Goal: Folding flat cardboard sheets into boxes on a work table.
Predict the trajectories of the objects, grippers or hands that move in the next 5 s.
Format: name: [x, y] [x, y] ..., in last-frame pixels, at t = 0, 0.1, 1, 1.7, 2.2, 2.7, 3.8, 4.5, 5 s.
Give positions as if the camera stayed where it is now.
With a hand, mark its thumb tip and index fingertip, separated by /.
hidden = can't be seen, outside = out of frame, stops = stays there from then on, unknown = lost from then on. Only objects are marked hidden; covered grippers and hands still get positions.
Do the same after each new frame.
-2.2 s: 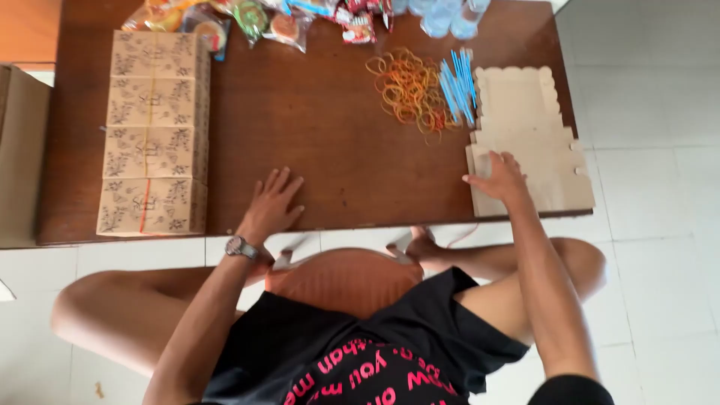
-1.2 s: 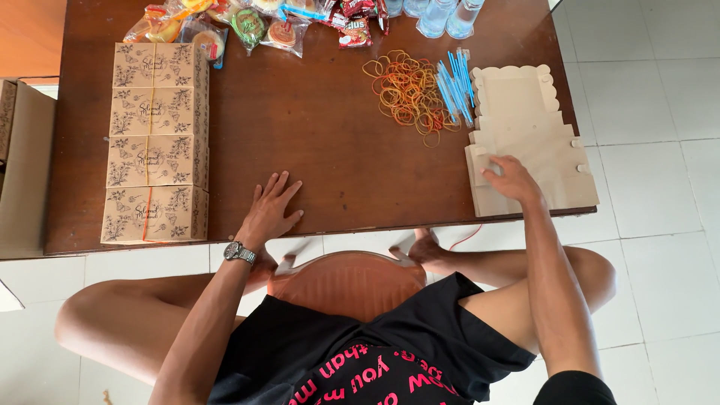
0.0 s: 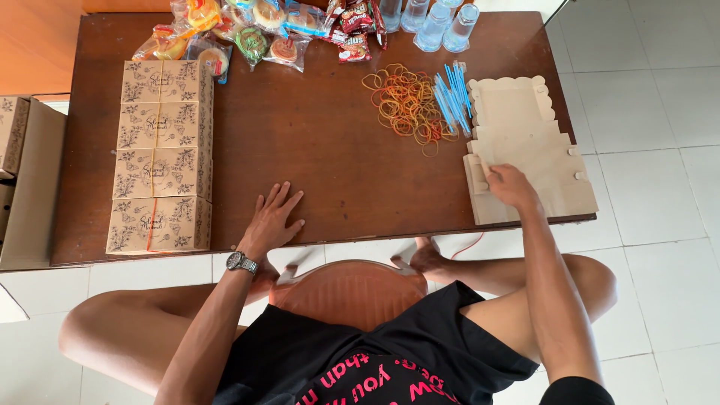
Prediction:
flat brown cardboard box sheet: [522, 147] [523, 147] [531, 142] [581, 110] [543, 85] [330, 133] [325, 159] stops
left hand: [301, 223]/[301, 195] [301, 223]/[301, 195] [302, 223]/[300, 194] [300, 220]/[299, 193] [301, 221]/[300, 193] [304, 224]/[303, 194] [320, 244]/[318, 198] [319, 236]/[315, 199] [309, 232]/[315, 202]
right hand: [488, 173]/[490, 168] [493, 170]/[491, 170] [535, 165]/[536, 161] [613, 127]/[612, 133] [611, 107]/[610, 115] [345, 148]/[352, 141] [377, 235]/[370, 194] [377, 231]/[374, 204] [379, 219]/[376, 201]

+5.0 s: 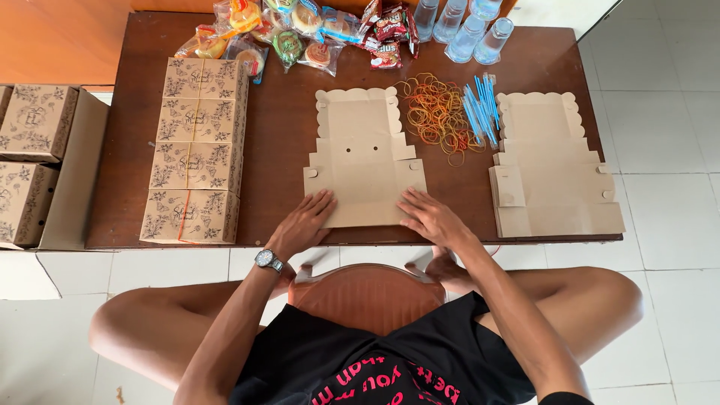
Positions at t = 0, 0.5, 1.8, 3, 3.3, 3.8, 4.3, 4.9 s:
left hand: [329, 231]/[337, 202] [330, 223]/[335, 208] [318, 202]/[314, 179] [364, 232]/[364, 201] [348, 234]/[342, 202] [343, 236]/[338, 203] stops
right hand: [400, 223]/[398, 205] [409, 213]/[400, 202] [415, 191]/[426, 171] [410, 200]/[395, 187] [410, 198]/[394, 187] [341, 217]/[340, 192] [321, 227]/[328, 194] [369, 205]/[382, 179]

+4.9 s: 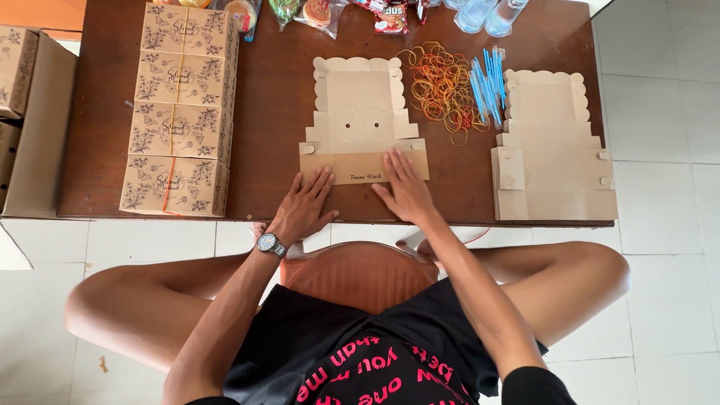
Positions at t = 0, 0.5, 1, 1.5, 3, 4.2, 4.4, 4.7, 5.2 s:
flat brown cardboard box sheet: [362, 133] [363, 134] [363, 132] [364, 132] [363, 151] [361, 155] [361, 156] [364, 157] [364, 147]
left hand: [338, 214]/[333, 177] [363, 207]/[338, 176] [424, 192]/[408, 162] [369, 182]/[354, 155] [332, 211]/[332, 185] [313, 198]/[318, 181] [312, 194]/[316, 180] [304, 176]/[310, 173] [303, 161]/[292, 143]
right hand: [371, 184]/[384, 156] [388, 186]/[405, 155] [402, 192]/[405, 157] [389, 187]/[407, 156] [399, 204]/[403, 184] [422, 192]/[414, 177] [422, 189]/[416, 177] [423, 175]/[423, 170] [423, 163]/[435, 151]

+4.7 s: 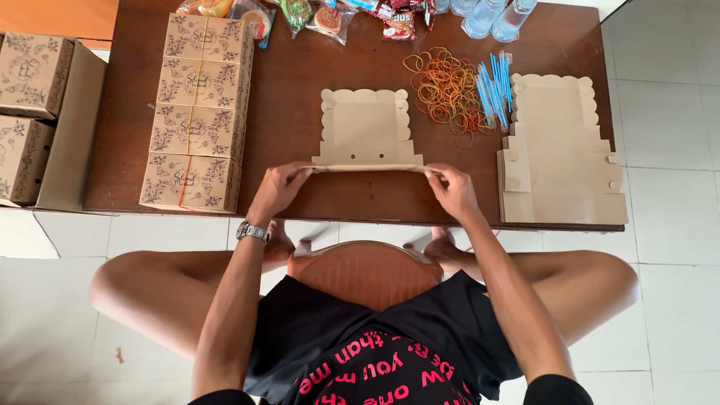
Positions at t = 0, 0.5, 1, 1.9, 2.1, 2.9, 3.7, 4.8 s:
flat brown cardboard box sheet: [367, 155] [368, 146] [367, 143] [364, 139] stops
left hand: [309, 172]/[315, 170] [309, 158]/[299, 141] [313, 158]/[294, 126] [326, 143]/[334, 132] [330, 145]/[336, 129] [351, 169]/[359, 137] [349, 171]/[357, 144] [351, 168]/[342, 141]
right hand: [426, 174]/[425, 169] [426, 163]/[438, 151] [425, 161]/[439, 142] [423, 147]/[435, 136] [428, 147]/[431, 142] [426, 144]/[432, 140] [414, 153]/[428, 139] [369, 180]/[371, 155]

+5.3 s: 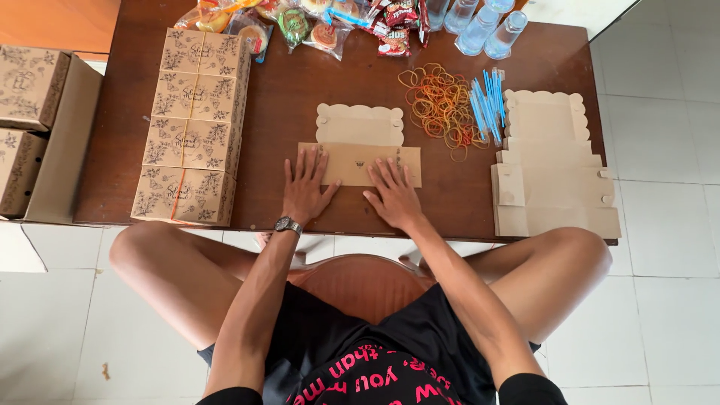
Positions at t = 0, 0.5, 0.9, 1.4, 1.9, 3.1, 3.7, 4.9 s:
left hand: [339, 182]/[326, 153] [337, 184]/[327, 153] [340, 181]/[326, 152] [401, 194]/[395, 165] [417, 201]/[403, 171] [334, 195]/[317, 169] [328, 195]/[312, 166] [350, 203]/[346, 189]
right hand: [363, 192]/[368, 168] [327, 207]/[337, 175] [367, 203]/[378, 172] [387, 212]/[396, 175] [392, 208]/[397, 175] [383, 194]/[393, 172] [365, 153]/[360, 136] [366, 191]/[367, 179]

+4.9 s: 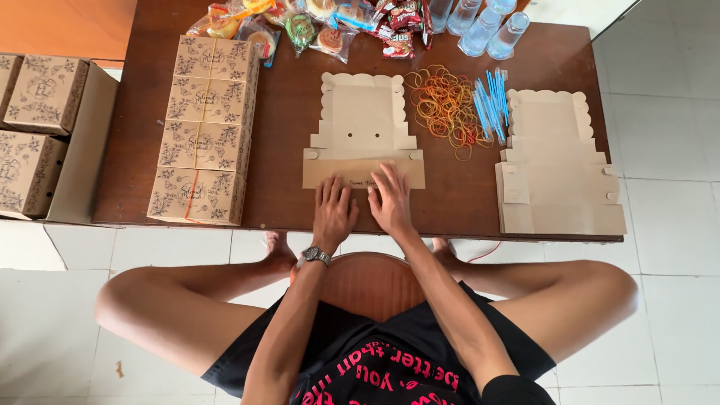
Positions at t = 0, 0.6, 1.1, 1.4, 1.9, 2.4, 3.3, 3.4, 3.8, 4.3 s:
flat brown cardboard box sheet: [363, 141] [360, 148] stops
left hand: [355, 200]/[351, 187] [345, 187]/[342, 185] [343, 133]/[347, 116] [337, 107]/[342, 84] [343, 116]/[343, 96] [341, 127]/[339, 103] [347, 124]/[336, 102] [346, 124]/[335, 102] [345, 126]/[335, 103] [382, 121]/[388, 98]
right hand: [370, 188]/[371, 176] [381, 171]/[376, 159] [364, 120]/[359, 97] [367, 121]/[361, 83] [374, 115]/[363, 93] [374, 118]/[368, 99] [351, 119]/[353, 96] [358, 118]/[363, 96] [376, 118]/[388, 97] [390, 138]/[389, 101]

